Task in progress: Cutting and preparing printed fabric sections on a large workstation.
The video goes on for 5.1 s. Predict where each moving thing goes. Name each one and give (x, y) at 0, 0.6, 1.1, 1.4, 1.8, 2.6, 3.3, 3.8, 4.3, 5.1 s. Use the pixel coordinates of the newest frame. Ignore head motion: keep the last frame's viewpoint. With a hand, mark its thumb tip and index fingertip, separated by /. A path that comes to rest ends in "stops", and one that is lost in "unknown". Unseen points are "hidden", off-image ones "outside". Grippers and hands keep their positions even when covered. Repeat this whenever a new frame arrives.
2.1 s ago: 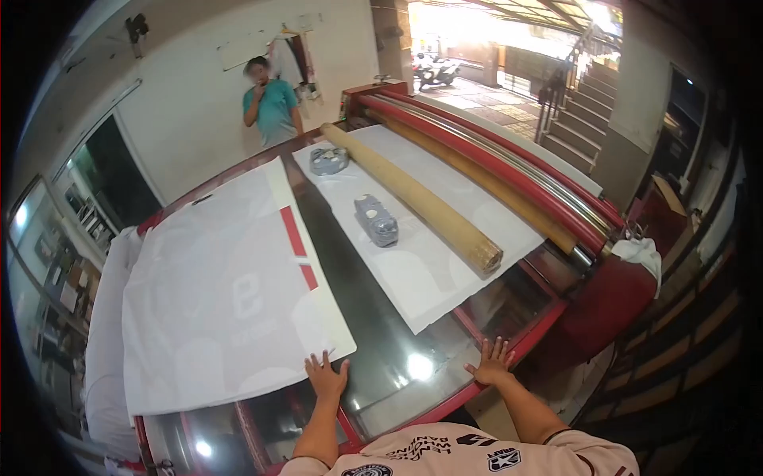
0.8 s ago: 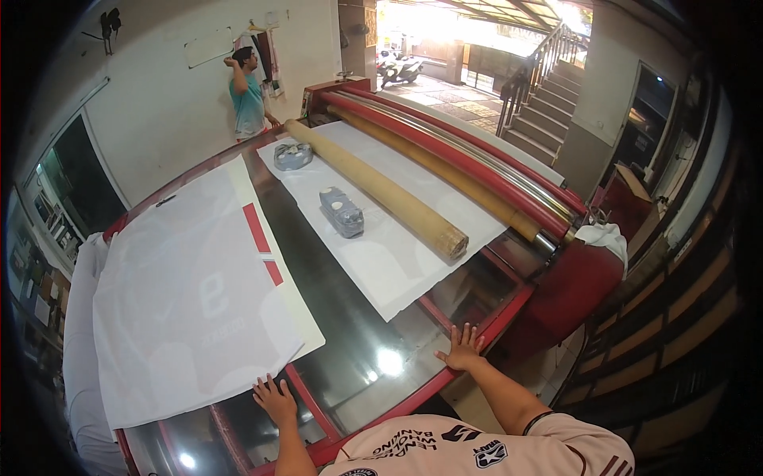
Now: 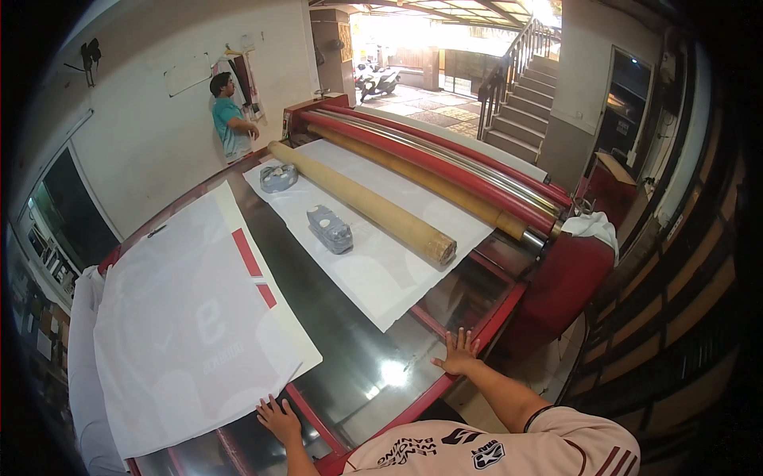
large white fabric sheet: (191, 315) (191, 315) (191, 315) (169, 323) (180, 318) (192, 313) (175, 322) stops
red printed transfer paper: (249, 256) (249, 256) (249, 256) (243, 264) (254, 252) (254, 246) (222, 250) stops
left hand: (283, 402)/(269, 398) (281, 401)/(266, 395) (262, 398)/(246, 391) (265, 396)/(248, 388) (290, 390)/(272, 378) unknown
right hand: (431, 359)/(451, 331) (429, 357)/(444, 334) (309, 345)/(324, 334) (305, 338)/(314, 339) (333, 319)/(341, 319) (331, 332)/(341, 323) (336, 321)/(339, 317) (336, 323)/(338, 319) (334, 323)/(338, 320) (337, 316)/(340, 314)

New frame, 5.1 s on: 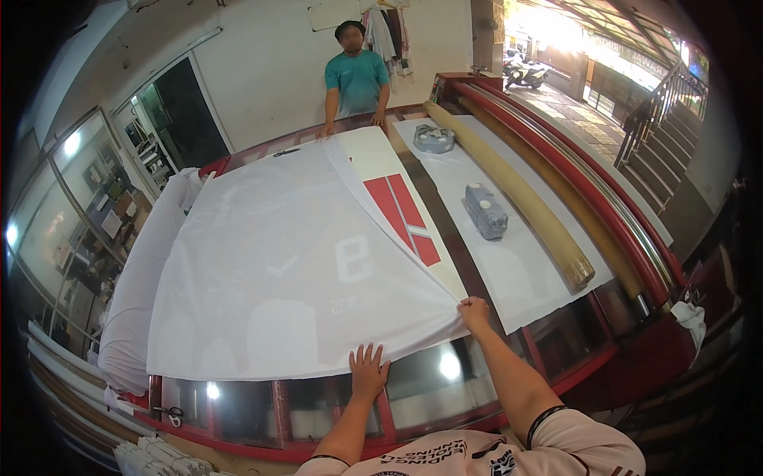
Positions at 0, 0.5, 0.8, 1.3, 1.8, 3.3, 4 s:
large white fabric sheet: (292, 259) (301, 256) (307, 253) (312, 250) (304, 249) (323, 237) (335, 241)
left hand: (389, 362)/(380, 346) (387, 362)/(378, 346) (385, 363)/(375, 346) (383, 363)/(375, 347) (383, 364)/(375, 349) (376, 368)/(375, 363) (375, 376)/(374, 372)
right hand: (459, 305)/(462, 304) (464, 301)/(467, 300) (470, 297)/(471, 296) (480, 296)/(481, 296) (471, 309)/(473, 309) (424, 228)/(430, 230) (415, 196)/(418, 196)

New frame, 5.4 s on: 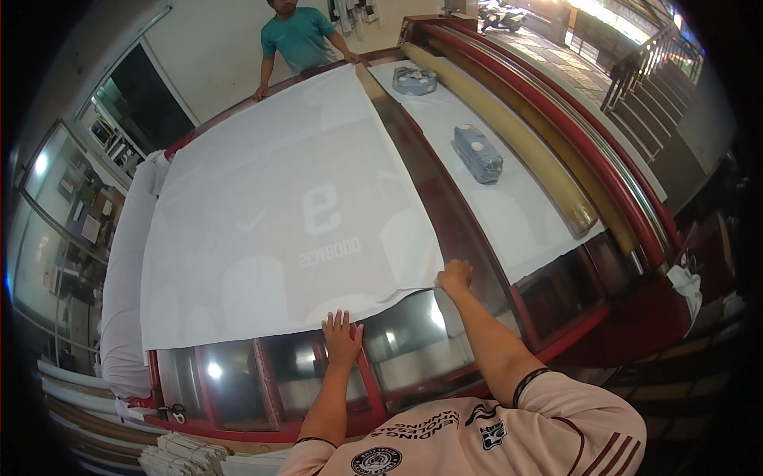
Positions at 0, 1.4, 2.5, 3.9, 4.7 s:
long brown cardboard tube: (510, 129) (508, 134) (527, 97) (556, 85) (556, 85)
left hand: (361, 327)/(346, 313) (521, 292)/(511, 270) (526, 294)/(511, 269) (410, 345)/(389, 328) (342, 331)/(333, 317)
right hand: (443, 274)/(451, 269) (568, 234)/(588, 208) (605, 180)/(619, 159) (510, 314)/(509, 301) (446, 280)/(457, 273)

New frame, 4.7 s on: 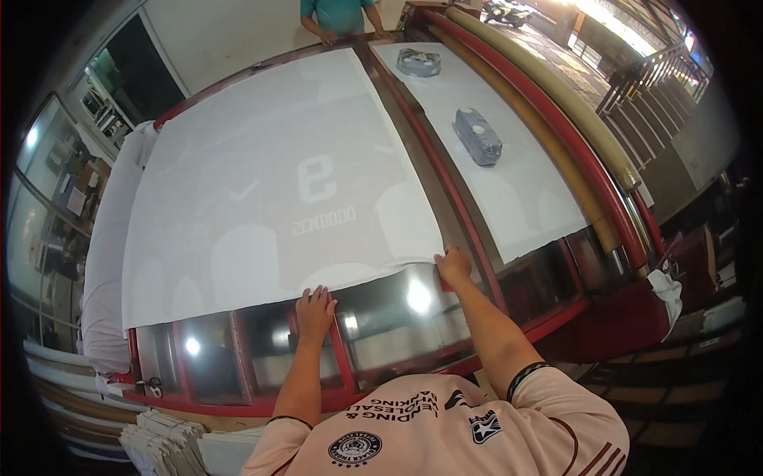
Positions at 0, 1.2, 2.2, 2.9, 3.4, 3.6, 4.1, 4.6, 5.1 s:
left hand: (333, 302)/(324, 288) (342, 284)/(334, 274) (341, 284)/(334, 274) (341, 283)/(335, 273) (346, 288)/(338, 273) (346, 294)/(332, 276) (342, 299)/(324, 280) (451, 295)/(444, 268) (511, 262)/(505, 239)
right hand: (437, 257)/(448, 251) (394, 150)/(392, 133) (421, 239)/(431, 223) (435, 250)/(446, 245) (440, 254)/(451, 250) (437, 257)/(450, 247) (492, 316)/(504, 304) (518, 268)/(528, 255) (494, 136)/(510, 124)

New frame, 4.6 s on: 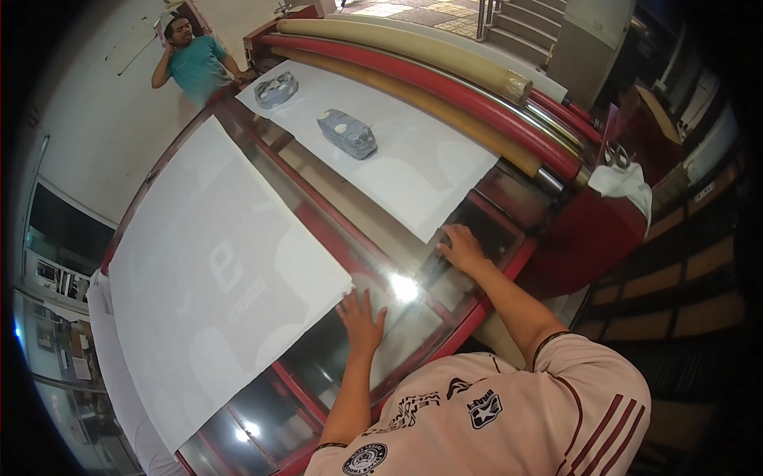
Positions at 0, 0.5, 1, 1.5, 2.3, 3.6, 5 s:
oblong grey taped weight: (347, 134) (347, 134) (350, 132) (453, 165) (623, 181) (630, 180) (630, 180)
left hand: (383, 308)/(363, 288) (432, 243)/(415, 222) (435, 243)/(420, 222) (431, 243)/(414, 219) (428, 243)/(410, 218) (304, 390)/(285, 386) unknown
right hand: (440, 246)/(445, 227) (347, 133)/(362, 109) (346, 136)/(350, 109) (468, 191)/(472, 135) (637, 206)/(635, 163) unknown

